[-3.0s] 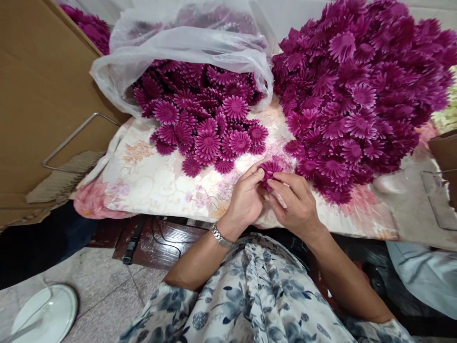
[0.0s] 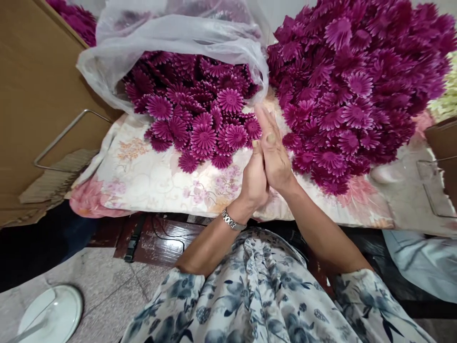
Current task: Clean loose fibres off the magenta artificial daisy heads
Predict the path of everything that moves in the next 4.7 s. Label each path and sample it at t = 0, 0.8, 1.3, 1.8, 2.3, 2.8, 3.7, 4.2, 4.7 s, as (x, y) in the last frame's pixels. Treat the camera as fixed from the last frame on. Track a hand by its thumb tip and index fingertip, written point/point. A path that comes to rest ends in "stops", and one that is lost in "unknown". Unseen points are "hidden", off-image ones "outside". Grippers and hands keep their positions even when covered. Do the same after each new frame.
stack of magenta daisy heads: hidden hidden (256, 164) (260, 164) (272, 161) (273, 161) (267, 154) (274, 171) (274, 175)
left hand: (255, 136)/(274, 126) (257, 130)/(275, 124) (239, 137)/(261, 129) (258, 152)/(265, 152) (270, 139)/(288, 149) (278, 160)/(283, 160) (272, 157)/(274, 151) (279, 172)/(274, 176) (275, 169)/(271, 183)
right hand: (264, 142)/(249, 109) (269, 122)/(253, 105) (259, 168)/(260, 157) (265, 167)/(269, 156) (276, 161)/(280, 164) (283, 160)/(278, 164) (381, 122)/(400, 91) (279, 169)/(280, 172) (275, 177)/(276, 173)

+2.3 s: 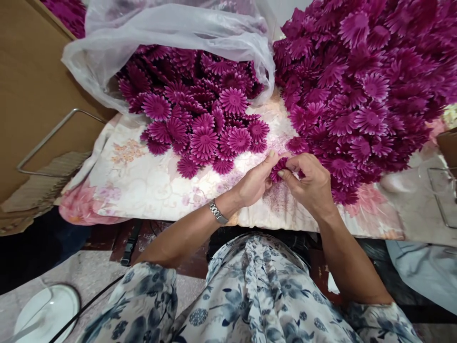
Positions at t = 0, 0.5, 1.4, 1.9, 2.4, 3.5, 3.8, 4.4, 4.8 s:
stack of magenta daisy heads: (279, 170) (280, 170) (275, 164) (282, 181) (282, 185) (270, 181) (278, 187) (279, 192) (274, 187)
left hand: (278, 147)/(297, 158) (287, 170)/(291, 169) (280, 167)/(283, 161) (288, 183)/(282, 186) (284, 180)/(278, 194) (269, 178)/(264, 191) (278, 180)/(273, 194) (279, 190)/(275, 194) (277, 185)/(272, 190)
right hand: (283, 169)/(288, 173) (291, 169)/(286, 173) (403, 131)/(428, 99) (287, 179)/(288, 182) (283, 187)/(284, 184) (403, 137)/(397, 119) (284, 189)/(284, 184) (292, 181)/(290, 184) (377, 140)/(396, 114)

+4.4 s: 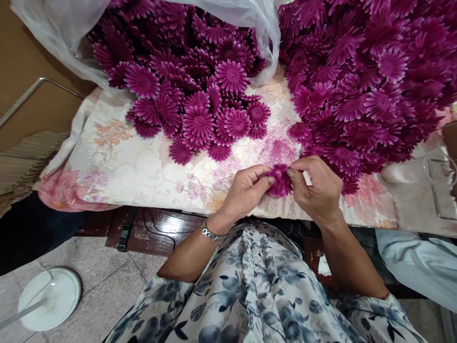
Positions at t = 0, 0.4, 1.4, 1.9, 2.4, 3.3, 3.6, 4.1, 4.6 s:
left hand: (279, 178)/(275, 182) (277, 172)/(271, 178) (283, 177)/(280, 179) (286, 184)/(284, 185) (286, 182)/(284, 181) (277, 182)/(276, 182) (283, 185)/(283, 183) (275, 181)/(273, 186) (281, 181)/(277, 187)
right hand: (294, 168)/(292, 172) (391, 124)/(417, 94) (367, 138)/(386, 106) (288, 168)/(286, 169) (308, 166)/(308, 149) (317, 162)/(321, 145) (277, 180)/(277, 179) (298, 167)/(297, 170) unknown

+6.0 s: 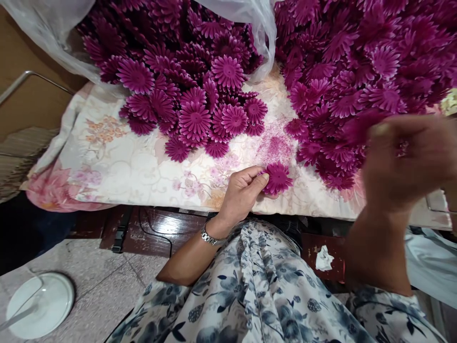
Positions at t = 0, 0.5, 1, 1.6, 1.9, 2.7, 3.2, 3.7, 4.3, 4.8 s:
stack of magenta daisy heads: (276, 178) (276, 183) (281, 172) (276, 178) (275, 183) (279, 187) (276, 185) (277, 187) (275, 183) (272, 184)
left hand: (275, 175)/(269, 186) (278, 177)/(277, 183) (285, 171)/(281, 176) (280, 175)/(282, 181) (283, 184)/(282, 187) (286, 185)/(283, 190) (277, 181)/(277, 192) (283, 187)/(281, 192) (282, 183)/(281, 187) (275, 182)/(277, 186)

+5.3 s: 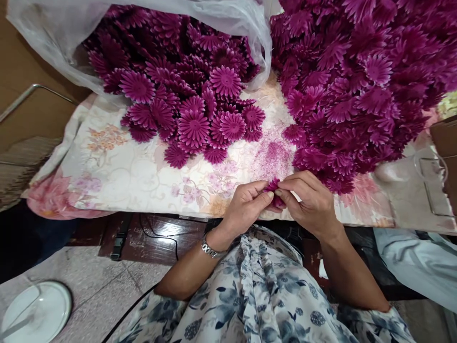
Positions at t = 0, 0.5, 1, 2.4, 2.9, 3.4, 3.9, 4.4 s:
left hand: (282, 192)/(283, 196) (271, 184)/(271, 194) (279, 191)/(282, 194) (280, 184)/(283, 190) (280, 189)/(279, 198) (277, 187)/(276, 196) (276, 187)/(278, 197) (281, 187)/(281, 194)
right hand: (278, 190)/(276, 190) (325, 152)/(324, 147) (278, 184)/(275, 187) (286, 179)/(287, 169) (291, 171)/(290, 174) (277, 188)/(276, 186) (317, 151)/(314, 149) (277, 187)/(276, 188)

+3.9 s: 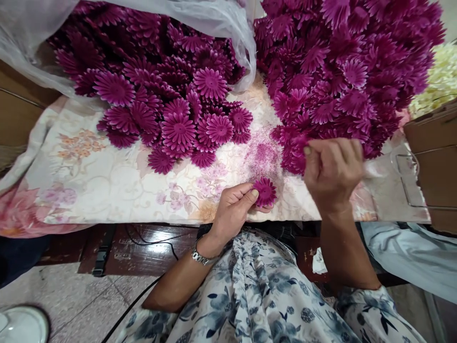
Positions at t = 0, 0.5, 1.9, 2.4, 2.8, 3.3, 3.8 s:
right hand: (303, 153)/(301, 150) (267, 189)/(266, 191) (323, 145)/(324, 131) (267, 190)/(265, 192) (274, 186)/(270, 190) (290, 172)/(286, 179) (316, 146)/(317, 137)

